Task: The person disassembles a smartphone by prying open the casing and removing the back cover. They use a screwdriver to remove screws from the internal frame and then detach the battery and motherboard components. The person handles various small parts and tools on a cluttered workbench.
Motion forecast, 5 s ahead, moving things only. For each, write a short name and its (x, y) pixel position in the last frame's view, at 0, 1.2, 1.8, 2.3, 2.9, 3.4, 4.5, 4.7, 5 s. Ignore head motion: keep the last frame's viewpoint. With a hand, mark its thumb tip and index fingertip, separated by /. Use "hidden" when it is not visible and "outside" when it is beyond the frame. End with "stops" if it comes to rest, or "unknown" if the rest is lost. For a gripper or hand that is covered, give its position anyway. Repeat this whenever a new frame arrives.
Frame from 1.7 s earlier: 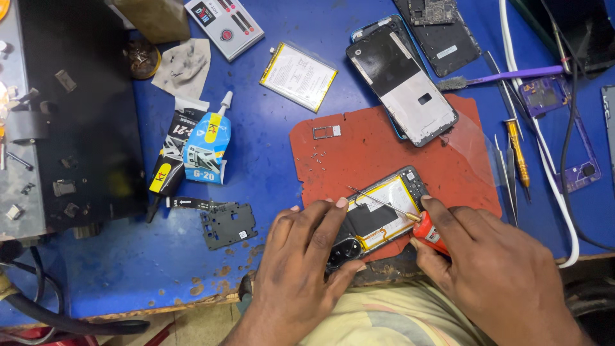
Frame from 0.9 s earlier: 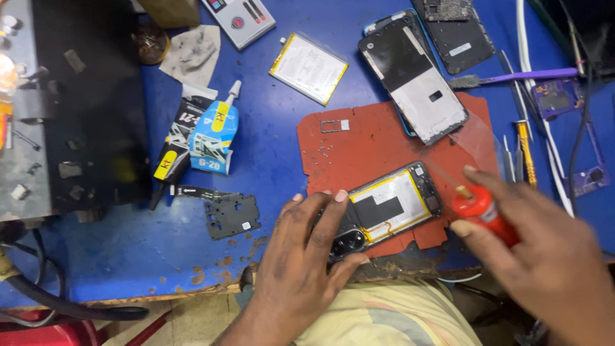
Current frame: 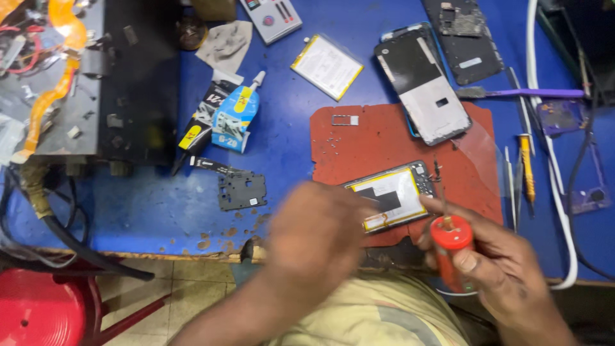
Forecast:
opened smartphone with yellow-edged battery: (382, 201) (408, 206) (407, 203) (408, 201) (406, 202) stops
red electric screwdriver-like tool: (453, 248) (434, 266) (428, 269) (425, 266) (425, 265) (432, 276) (422, 266) (420, 263) (429, 273)
left hand: (353, 211)/(353, 211) (389, 273)/(376, 215) (385, 273)/(382, 226) (385, 270)/(380, 223) (359, 253)/(373, 203) (366, 258)/(361, 181) (367, 259)/(366, 193) stops
right hand: (459, 255)/(434, 208) (420, 284)/(437, 238) (419, 286)/(430, 240) (414, 283)/(426, 232) (416, 288)/(425, 233) (429, 302)/(432, 242) (415, 292)/(420, 231) (414, 289)/(418, 231) (423, 297)/(426, 237)

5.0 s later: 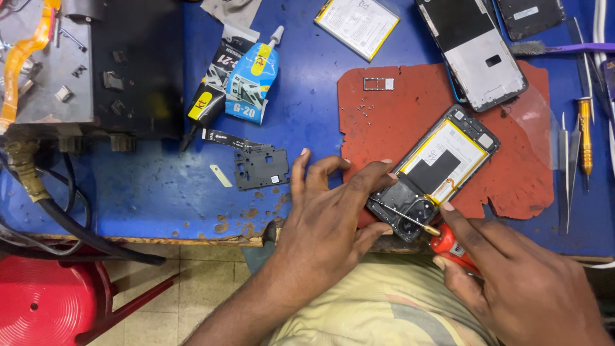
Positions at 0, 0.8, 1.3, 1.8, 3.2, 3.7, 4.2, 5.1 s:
opened smartphone with yellow-edged battery: (432, 172) (429, 169) (430, 168) (431, 169) (435, 165) (438, 170) (436, 169) (446, 162)
red electric screwdriver-like tool: (453, 249) (495, 263) (464, 253) (462, 250) (466, 263) (460, 262) (472, 270) (475, 278)
left hand: (388, 235)/(387, 162) (384, 233)/(385, 164) (386, 231)/(388, 167) (385, 232)/(388, 166) (388, 231)/(391, 168) (388, 232)/(392, 171) (389, 231)/(392, 169) (399, 234)/(402, 169)
right hand: (446, 274)/(450, 211) (474, 276)/(480, 216) (459, 277)/(457, 213) (455, 273)/(454, 210) (458, 290)/(461, 225) (453, 285)/(456, 224) (469, 298)/(468, 231) (468, 307)/(470, 238)

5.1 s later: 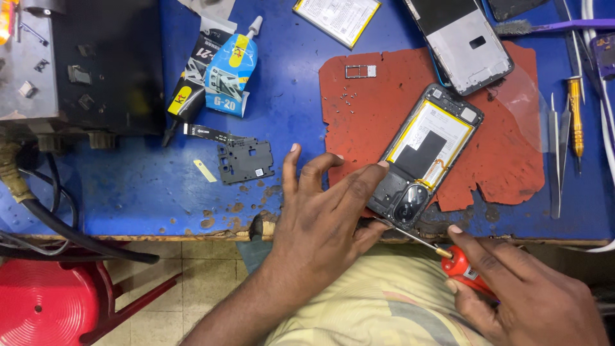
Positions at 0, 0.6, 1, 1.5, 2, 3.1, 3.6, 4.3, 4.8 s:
opened smartphone with yellow-edged battery: (423, 156) (412, 163) (412, 163) (412, 163) (412, 163) (412, 163) (412, 163) (418, 157) (420, 157)
red electric screwdriver-like tool: (466, 270) (428, 324) (407, 339) (400, 339) (404, 319) (467, 266) (503, 252) (467, 274) (471, 274)
left hand: (383, 229)/(382, 164) (357, 278)/(347, 280) (308, 293)/(303, 305) (316, 306)/(301, 313) (313, 303)/(308, 295) (189, 311)/(194, 314) (180, 194)/(158, 190) (376, 252)/(414, 229) (379, 252)/(420, 231)
right hand: (460, 300)/(460, 230) (418, 338)/(407, 300) outside/(393, 324) outside/(390, 311) (409, 334)/(387, 295) (452, 281)/(454, 259) (480, 266)/(494, 218) (465, 288)/(471, 242) (468, 287)/(471, 241)

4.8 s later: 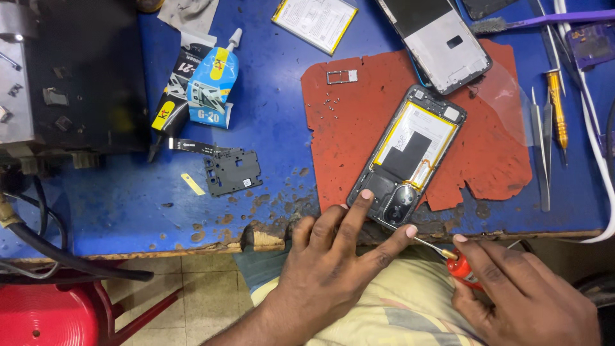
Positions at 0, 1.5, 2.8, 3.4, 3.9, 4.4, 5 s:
opened smartphone with yellow-edged battery: (406, 158) (403, 157) (406, 157) (426, 160) stops
red electric screwdriver-like tool: (465, 271) (448, 267) (467, 274) (498, 263) (501, 257) (513, 250) (523, 243)
left hand: (372, 255)/(411, 232) (368, 253)/(411, 232) (368, 256)/(410, 234) (407, 232)/(381, 178) (405, 231)/(373, 182) (404, 233)/(370, 184) (404, 237)/(368, 183)
right hand: (463, 284)/(464, 238) (441, 283)/(448, 234) (461, 292)/(464, 241) (481, 275)/(496, 232) (486, 270)/(501, 225) (497, 261)/(514, 217) (506, 255)/(526, 209)

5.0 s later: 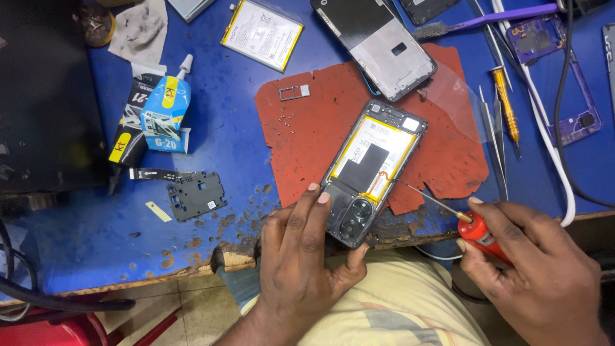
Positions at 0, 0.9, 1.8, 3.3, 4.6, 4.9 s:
opened smartphone with yellow-edged battery: (371, 173) (370, 174) (370, 174) (356, 162) (361, 160) (355, 167)
red electric screwdriver-like tool: (481, 236) (491, 215) (478, 225) (491, 220) stops
left hand: (364, 243)/(319, 195) (360, 245)/(323, 198) (360, 244)/(323, 198) (366, 205)/(376, 173) (369, 182)/(369, 169) (278, 173)/(274, 178)
right hand: (468, 248)/(481, 203) (473, 227)/(486, 182) (466, 241)/(480, 193) (468, 227)/(485, 183) (468, 232)/(484, 186) (465, 233)/(482, 187)

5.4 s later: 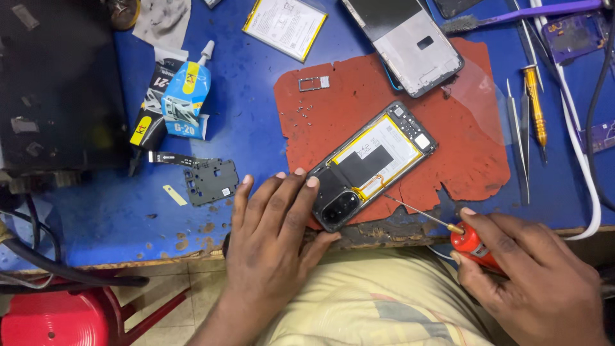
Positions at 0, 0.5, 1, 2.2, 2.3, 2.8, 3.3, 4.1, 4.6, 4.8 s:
red electric screwdriver-like tool: (476, 249) (473, 246) (466, 252) (448, 257) (446, 258) (452, 252) (444, 256) stops
right hand: (461, 263)/(471, 212) (460, 259)/(470, 212) (452, 268)/(462, 218) (439, 274)/(445, 226) (437, 276)/(444, 227) (444, 269)/(448, 222) (439, 271)/(440, 225) (434, 272)/(435, 224) stops

